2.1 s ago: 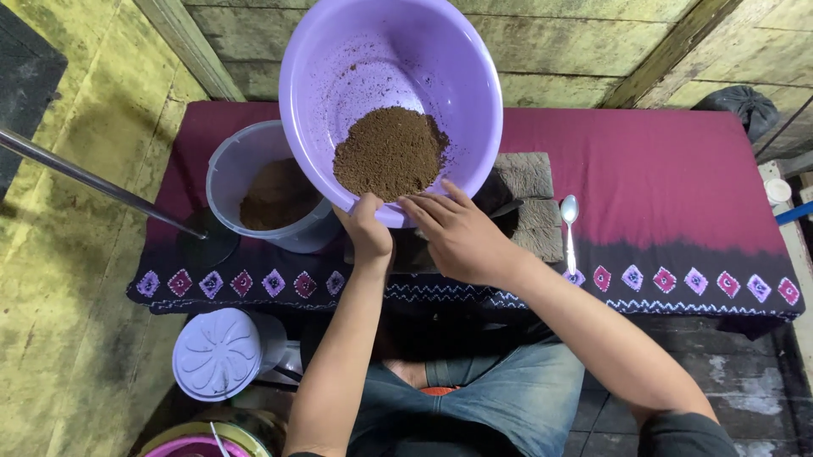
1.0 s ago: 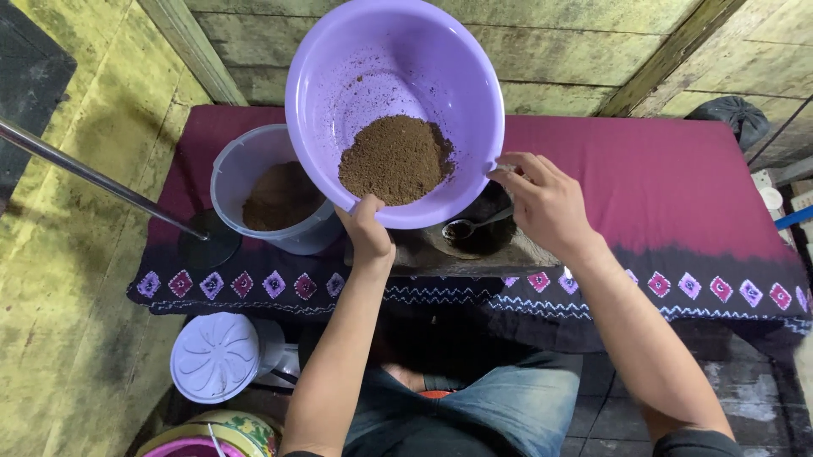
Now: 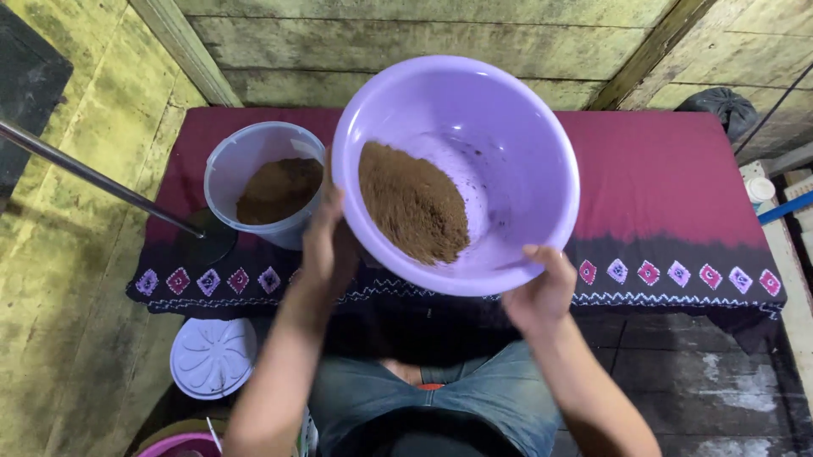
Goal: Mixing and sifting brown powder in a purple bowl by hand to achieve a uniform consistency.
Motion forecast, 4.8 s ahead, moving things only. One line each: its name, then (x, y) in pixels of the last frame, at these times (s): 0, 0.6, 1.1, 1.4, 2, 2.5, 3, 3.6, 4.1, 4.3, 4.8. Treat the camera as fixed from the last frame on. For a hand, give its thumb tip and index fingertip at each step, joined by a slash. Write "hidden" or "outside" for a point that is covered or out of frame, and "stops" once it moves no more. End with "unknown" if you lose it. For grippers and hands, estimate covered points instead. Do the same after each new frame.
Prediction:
purple plastic bowl: (455, 175) (461, 196) (461, 184) (462, 202) (452, 193) (428, 180) (416, 174) (288, 150) (383, 168) (397, 169) (364, 165)
left hand: (363, 189)/(351, 151) (386, 232)/(375, 213) (396, 281)/(385, 264) (408, 289)/(389, 274) (409, 264)/(386, 239) (394, 274)/(386, 261) (383, 272)/(365, 251) (314, 262)/(307, 247) (369, 265)/(346, 239) (386, 265)/(358, 233) (356, 263)/(338, 238)
right hand: (527, 252)/(524, 204) (511, 284)/(511, 238) (496, 295)/(500, 266) (493, 318)/(498, 279) (503, 307)/(499, 274) (436, 248)/(440, 250) (400, 239)/(405, 236) (474, 193)/(470, 163) (381, 212)/(382, 203) (372, 212)/(367, 202) (417, 169)/(416, 164)

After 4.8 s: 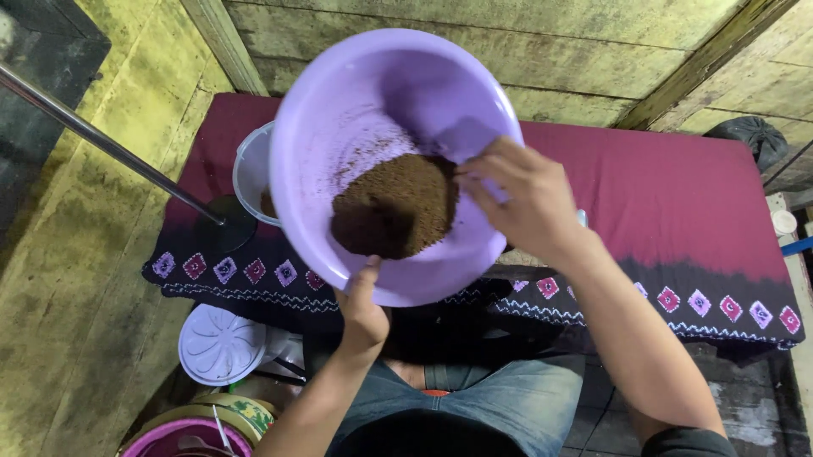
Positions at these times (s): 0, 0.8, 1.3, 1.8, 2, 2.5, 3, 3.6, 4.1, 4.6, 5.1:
purple plastic bowl: (396, 166) (389, 166) (385, 164) (389, 159) (389, 154) (390, 145) (397, 115) (371, 117) (441, 162) (503, 280) (616, 311)
left hand: (380, 265)/(363, 238) (372, 272)/(380, 260) (372, 272)/(378, 263) (377, 268)/(380, 253) (379, 257)/(377, 239) (375, 247)/(360, 223) (383, 201)/(361, 175) (383, 187)/(366, 170) (382, 212)/(374, 207) (436, 223)/(434, 239) (562, 372)/(559, 325)
right hand: (460, 178)/(459, 173) (446, 228)/(450, 211) (453, 206)/(457, 203) (446, 216)/(454, 206) (438, 222)/(449, 206) (456, 205)/(457, 201) (448, 193)/(451, 193) (497, 210)/(504, 207) (584, 181)/(541, 159) (608, 299)/(580, 276) (555, 422)/(580, 416)

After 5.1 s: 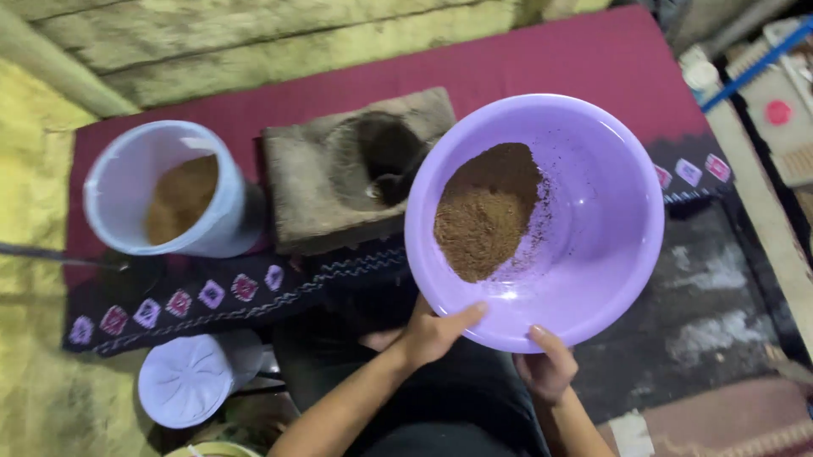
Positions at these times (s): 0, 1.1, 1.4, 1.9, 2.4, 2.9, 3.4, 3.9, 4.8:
purple plastic bowl: (533, 222) (560, 261) (567, 246) (568, 247) (557, 238) (568, 243) (483, 160) (346, 131) (257, 95)
left hand: (486, 304)/(478, 257) (482, 313)/(485, 302) (481, 304)/(489, 280) (484, 277)/(486, 251) (479, 305)/(486, 287) (519, 309)/(522, 260) (464, 280)/(451, 249) (391, 250)/(359, 206) (325, 213)/(291, 193)
right hand: (514, 346)/(532, 333) (555, 354)/(570, 351) (566, 334)/(580, 337) (592, 324)/(593, 332) (593, 317)/(594, 315) (614, 334)/(615, 325) (586, 225)/(585, 212) (417, 179)/(423, 170) (318, 145)/(340, 143)

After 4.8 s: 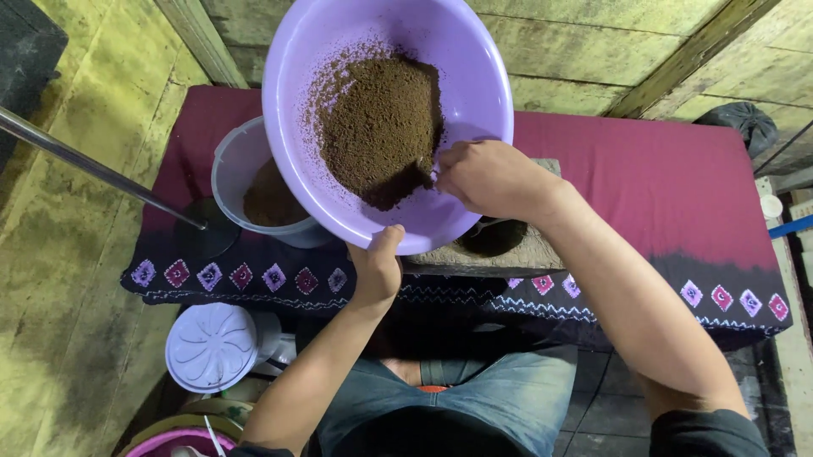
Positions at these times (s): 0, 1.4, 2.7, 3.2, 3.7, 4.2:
purple plastic bowl: (387, 117) (425, 165) (384, 187) (543, 312) (661, 388) (643, 379)
left hand: (408, 238)/(385, 211) (421, 282)/(405, 260) (387, 302)/(358, 257) (438, 339)/(460, 337) (561, 392)/(568, 365) (543, 383)/(547, 370)
right hand: (445, 185)/(464, 188) (403, 237)/(413, 242) (521, 190)/(517, 169) (631, 408)/(661, 396) outside outside

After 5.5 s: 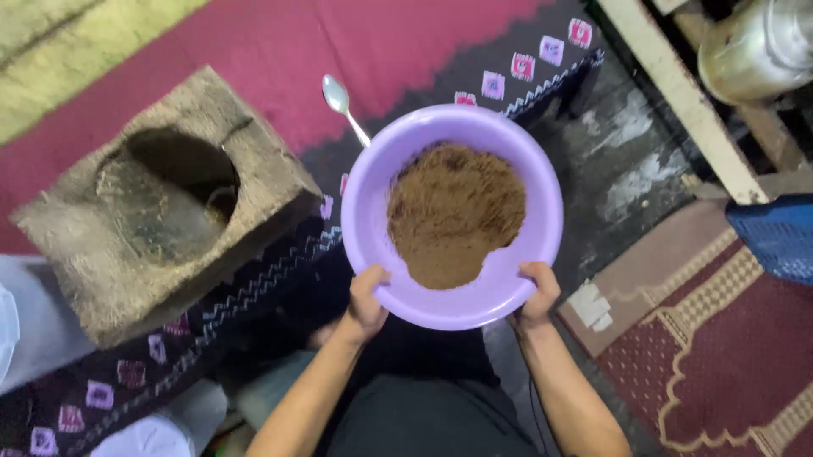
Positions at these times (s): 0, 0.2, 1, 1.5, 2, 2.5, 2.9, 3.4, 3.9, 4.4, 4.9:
left hand: (387, 292)/(391, 273) (382, 304)/(382, 296) (382, 290)/(386, 270) (374, 298)/(381, 274) (380, 301)/(380, 286) (379, 270)/(384, 253) (380, 296)/(387, 277) (380, 292)/(386, 274) (384, 287)/(386, 277) (393, 295)/(393, 280) (398, 303)/(387, 246)
right hand: (501, 263)/(501, 266) (525, 279)/(529, 278) (506, 281)/(508, 279) (512, 267)/(517, 264) (526, 264)/(526, 267) (521, 281)/(528, 273) (511, 265)/(515, 263) (527, 276)/(525, 268) (508, 267)/(511, 260) (530, 266)/(533, 265) (551, 239)/(550, 259)

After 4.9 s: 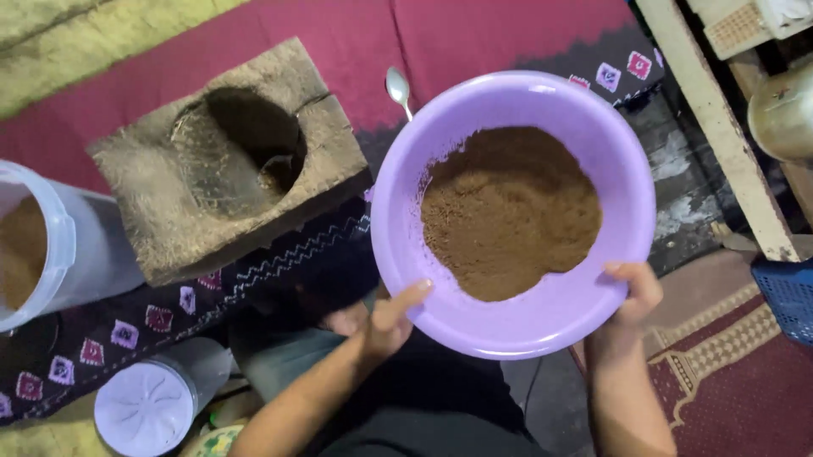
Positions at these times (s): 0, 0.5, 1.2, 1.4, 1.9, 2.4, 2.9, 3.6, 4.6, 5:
purple plastic bowl: (513, 215) (401, 189) (48, 171) (93, 155) (73, 170) (74, 167) (95, 165) (64, 226) (163, 191) (173, 186)
left hand: (442, 297)/(435, 241) (288, 232)/(323, 210) (155, 297)/(145, 273) (218, 276)/(195, 255) (206, 268)/(164, 255) (219, 266)/(173, 256) (236, 265)/(207, 255) (229, 314)/(202, 308) (278, 308)/(251, 292) (277, 309)/(252, 293)
right hand: (598, 260)/(594, 279) (499, 101)/(452, 96) (190, 213)/(168, 178) (184, 215)/(168, 184) (169, 198)/(174, 181) (175, 179)/(189, 187) (186, 179)/(184, 187) (252, 158)/(245, 148) (137, 268)/(138, 261) (141, 250)/(149, 251)

